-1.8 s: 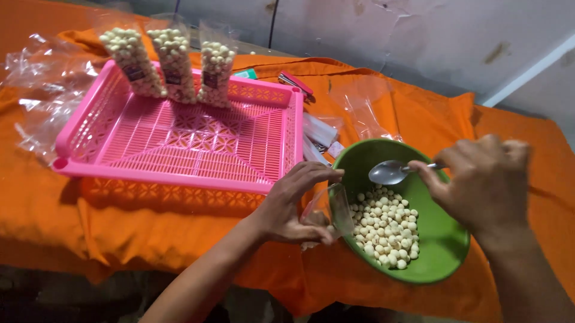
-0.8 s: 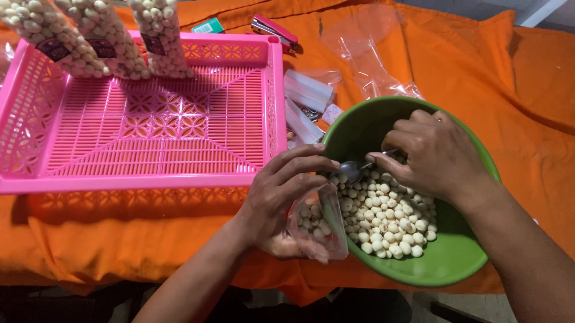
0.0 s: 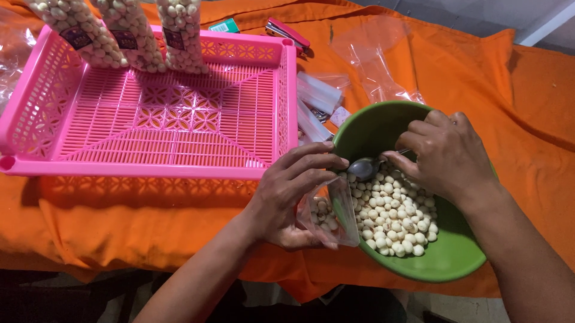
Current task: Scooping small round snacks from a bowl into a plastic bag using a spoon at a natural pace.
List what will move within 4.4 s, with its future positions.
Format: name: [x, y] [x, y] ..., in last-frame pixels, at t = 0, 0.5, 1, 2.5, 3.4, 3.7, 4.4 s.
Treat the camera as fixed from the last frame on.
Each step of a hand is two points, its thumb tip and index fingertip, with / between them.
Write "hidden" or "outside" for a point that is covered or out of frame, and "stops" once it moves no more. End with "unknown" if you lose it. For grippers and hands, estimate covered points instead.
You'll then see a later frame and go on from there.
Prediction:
metal spoon: [373, 165] [370, 168] [371, 167] [376, 156] [385, 146] [369, 154] [359, 164]
right hand: [386, 155]/[408, 149] [381, 161]/[402, 151] [384, 159]/[402, 148] [417, 85]/[451, 138] [395, 129]/[425, 124] [381, 137]/[399, 131] [370, 145]/[383, 136]

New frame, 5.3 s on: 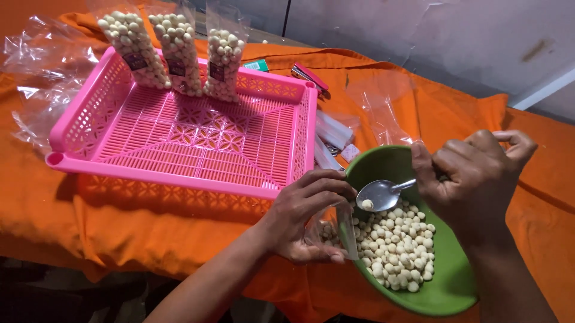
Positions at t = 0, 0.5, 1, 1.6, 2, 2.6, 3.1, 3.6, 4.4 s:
metal spoon: [392, 190] [382, 184] [388, 197] [365, 200] [364, 195] [392, 183] [382, 187] [364, 203] [371, 196]
right hand: [420, 138]/[442, 180] [423, 142]/[451, 186] [402, 179]/[425, 182] [374, 191]/[383, 174] [372, 182]/[385, 172] [420, 135]/[445, 175] [394, 186]/[407, 172] [378, 199]/[381, 178] [379, 190]/[390, 177]

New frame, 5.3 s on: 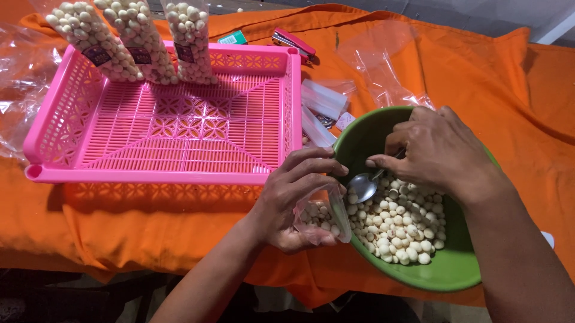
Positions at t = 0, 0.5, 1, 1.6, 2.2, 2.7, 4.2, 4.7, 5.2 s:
metal spoon: [370, 181] [379, 160] [394, 149] [356, 170] [372, 166] [362, 177] [365, 161] [390, 142] [376, 160]
left hand: [333, 244]/[341, 190] [333, 247]/[340, 191] [334, 248]/[338, 188] [331, 246]/[340, 175] [333, 244]/[338, 188] [336, 245]/[338, 187] [333, 245]/[339, 178] [333, 242]/[340, 189] [334, 243]/[340, 191]
right hand: [372, 162]/[388, 149] [381, 117]/[414, 140] [416, 95]/[446, 134] [388, 129]/[418, 157] [386, 155]/[395, 141] [371, 163]/[378, 146] [403, 102]/[434, 155] [443, 96]/[472, 149] [399, 153]/[401, 141]

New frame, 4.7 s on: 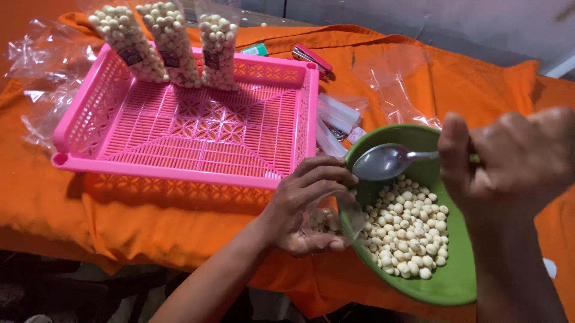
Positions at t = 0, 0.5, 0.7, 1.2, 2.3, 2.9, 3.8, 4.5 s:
metal spoon: [402, 158] [384, 175] [370, 185] [372, 187] [382, 174] [400, 157] [371, 194] [370, 200]
right hand: [454, 119]/[480, 170] [407, 170]/[409, 159] [404, 176]/[390, 163] [382, 173]/[398, 165] [440, 123]/[463, 183] [432, 116]/[458, 150] [388, 186]/[392, 171] [378, 194]/[389, 174]

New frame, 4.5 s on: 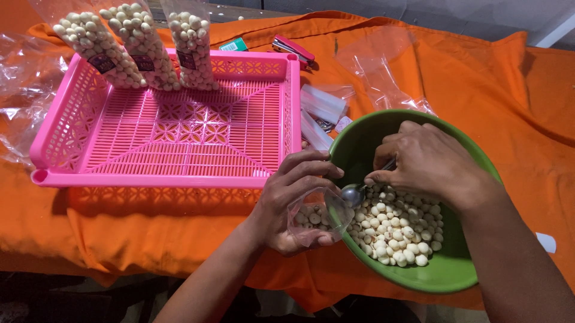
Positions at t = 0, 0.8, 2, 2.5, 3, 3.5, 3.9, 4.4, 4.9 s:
metal spoon: [361, 190] [374, 162] [361, 165] [378, 161] [360, 190] [361, 185] [380, 160] [373, 162] [347, 177]
left hand: [332, 242]/[337, 194] [330, 245]/[335, 196] [331, 243]/[338, 178] [333, 240]/[335, 192] [331, 242]/[337, 194] [333, 241]/[337, 194] [334, 240]/[337, 194] [332, 242]/[333, 189] [324, 237]/[335, 175]
right hand: [368, 183]/[379, 162] [382, 133]/[408, 139] [405, 120]/[437, 164] [400, 152]/[404, 144] [372, 174]/[377, 157] [366, 169]/[381, 156] [390, 131]/[420, 142] [414, 101]/[444, 165] [380, 139]/[417, 170]

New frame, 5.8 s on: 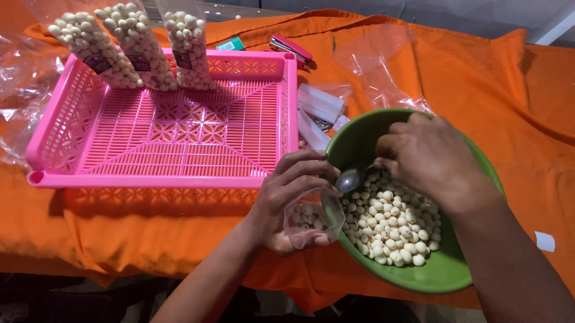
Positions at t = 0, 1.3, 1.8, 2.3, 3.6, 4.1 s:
metal spoon: [359, 175] [381, 150] [352, 174] [366, 155] [358, 178] [358, 188]
right hand: [377, 165]/[376, 148] [402, 97]/[436, 134] [393, 119]/[430, 171] [415, 112]/[453, 153] [375, 171]/[378, 155] [368, 173]/[379, 156]

